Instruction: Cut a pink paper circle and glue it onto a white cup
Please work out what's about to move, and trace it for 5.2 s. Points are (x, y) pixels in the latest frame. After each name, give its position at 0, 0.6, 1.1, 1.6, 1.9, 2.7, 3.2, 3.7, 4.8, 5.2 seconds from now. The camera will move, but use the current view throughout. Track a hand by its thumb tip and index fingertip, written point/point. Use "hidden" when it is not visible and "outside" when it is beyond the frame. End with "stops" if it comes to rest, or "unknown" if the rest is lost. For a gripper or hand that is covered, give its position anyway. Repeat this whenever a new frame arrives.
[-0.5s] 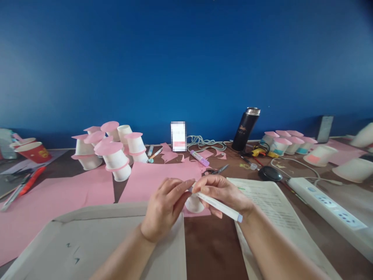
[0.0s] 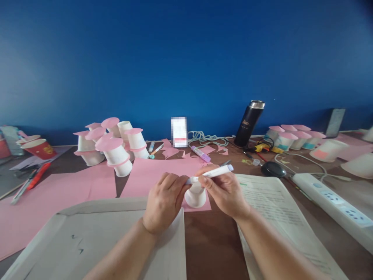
white marker pen: (212, 173) (236, 153) (227, 159) (213, 171) (215, 175) (215, 179) (218, 186) (216, 189) (216, 193) (216, 195)
small purple marker cap: (189, 181) (170, 169) (166, 154) stops
left hand: (186, 186)/(189, 181) (170, 173)/(169, 164) (192, 197)/(203, 188) (193, 195)/(203, 187) stops
right hand: (200, 178)/(196, 178) (233, 148)/(227, 151) (219, 156)/(215, 163) (209, 176)/(213, 182) (209, 180)/(211, 186) (209, 186)/(214, 192) (214, 197)/(212, 197) (212, 202)/(209, 200) (214, 207)/(208, 202) (216, 208)/(204, 205)

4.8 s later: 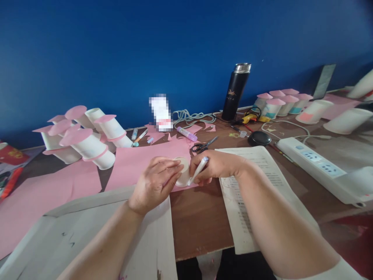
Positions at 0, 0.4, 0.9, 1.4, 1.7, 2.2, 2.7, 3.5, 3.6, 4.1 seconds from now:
white marker pen: (199, 170) (199, 171) (192, 180) (189, 185) (187, 192) (187, 194) (202, 134) (157, 151) (156, 153) hidden
right hand: (197, 183)/(192, 180) (200, 184)/(188, 183) (196, 191)/(180, 190) (193, 189)/(176, 194) (193, 190)/(176, 200) (189, 189)/(178, 197) (194, 135)/(189, 141) (167, 164)/(168, 163) (168, 165)/(168, 165) (166, 171)/(165, 171)

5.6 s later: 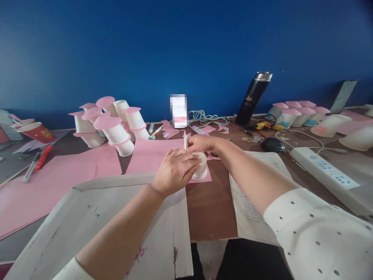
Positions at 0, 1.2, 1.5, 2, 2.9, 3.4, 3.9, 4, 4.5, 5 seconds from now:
white marker pen: (186, 143) (220, 153) (223, 158) (232, 144) (230, 145) (231, 144) (229, 146) (228, 146) (228, 146) (225, 148)
white paper cup: (199, 166) (200, 166) (200, 166) (201, 167) (191, 158) (173, 147) (165, 141) (161, 137) (168, 123) (168, 123)
left hand: (197, 167)/(202, 161) (197, 168)/(204, 161) (198, 167)/(203, 161) (198, 168)/(205, 160) (192, 161)/(180, 136) (176, 150)/(162, 133) (169, 145)/(156, 130) (165, 142)/(153, 130) (159, 141)/(146, 131) (155, 143)/(157, 137)
right hand: (185, 153)/(190, 152) (214, 159)/(213, 157) (218, 162)/(217, 161) (227, 143)/(223, 147) (226, 142)/(223, 147) (226, 142)/(224, 147) (224, 144)/(222, 149) (223, 144)/(222, 149) stops

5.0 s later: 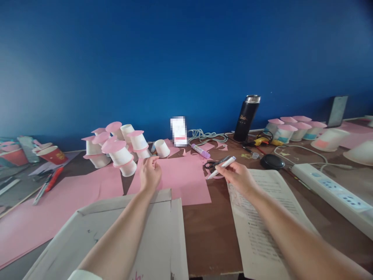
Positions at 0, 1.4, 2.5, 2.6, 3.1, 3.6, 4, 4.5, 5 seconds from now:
white marker pen: (221, 167) (220, 167) (224, 166) (224, 166) (220, 170) (215, 173) (215, 174) (190, 159) (172, 155)
small purple marker cap: hidden (167, 154) (197, 177) (197, 176) (200, 178) (197, 179) (197, 181) hidden hidden
left hand: (155, 163)/(158, 157) (167, 154)/(167, 152) (197, 175)/(193, 177) (196, 175)/(193, 177) (199, 178)/(197, 178) (198, 182)/(199, 181) (198, 184)/(201, 184) (186, 172)/(186, 174) (172, 163)/(170, 156)
right hand: (217, 165)/(218, 169) (216, 166)/(216, 171) (220, 168)/(218, 166) (219, 168)/(218, 167) (214, 172)/(213, 169) (210, 176)/(209, 173) (210, 176)/(209, 175) (214, 170)/(212, 167) (210, 175)/(215, 178)

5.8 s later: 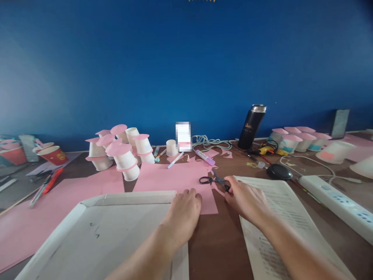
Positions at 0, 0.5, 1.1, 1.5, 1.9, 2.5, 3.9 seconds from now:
black-handled scissors: (215, 180) (231, 162) (236, 167) (224, 180) (223, 179) (223, 181) (269, 161)
pink paper sheet: (176, 180) (176, 180) (176, 180) (176, 180) (178, 180) (176, 179) (208, 159)
left hand: (191, 210)/(198, 207) (195, 213)/(193, 208) (192, 207)/(193, 211) (192, 208)/(193, 212) (191, 207)/(194, 212) (195, 202)/(194, 208) (222, 206)/(200, 172)
right hand: (223, 190)/(225, 184) (233, 174)/(231, 164) (232, 182)/(236, 168) (229, 180)/(220, 171) (227, 178)/(216, 175) (219, 190)/(215, 183) (246, 167)/(248, 157)

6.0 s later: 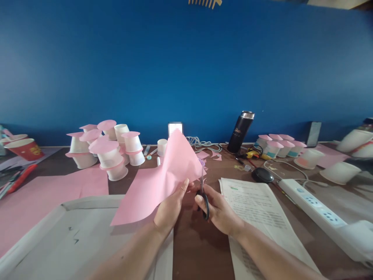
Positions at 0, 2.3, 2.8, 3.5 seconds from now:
pink paper sheet: (163, 177) hidden (168, 171) (168, 170)
right hand: (196, 197)/(192, 192) (199, 193)/(196, 192) (200, 191)/(199, 194) (200, 192)/(199, 195)

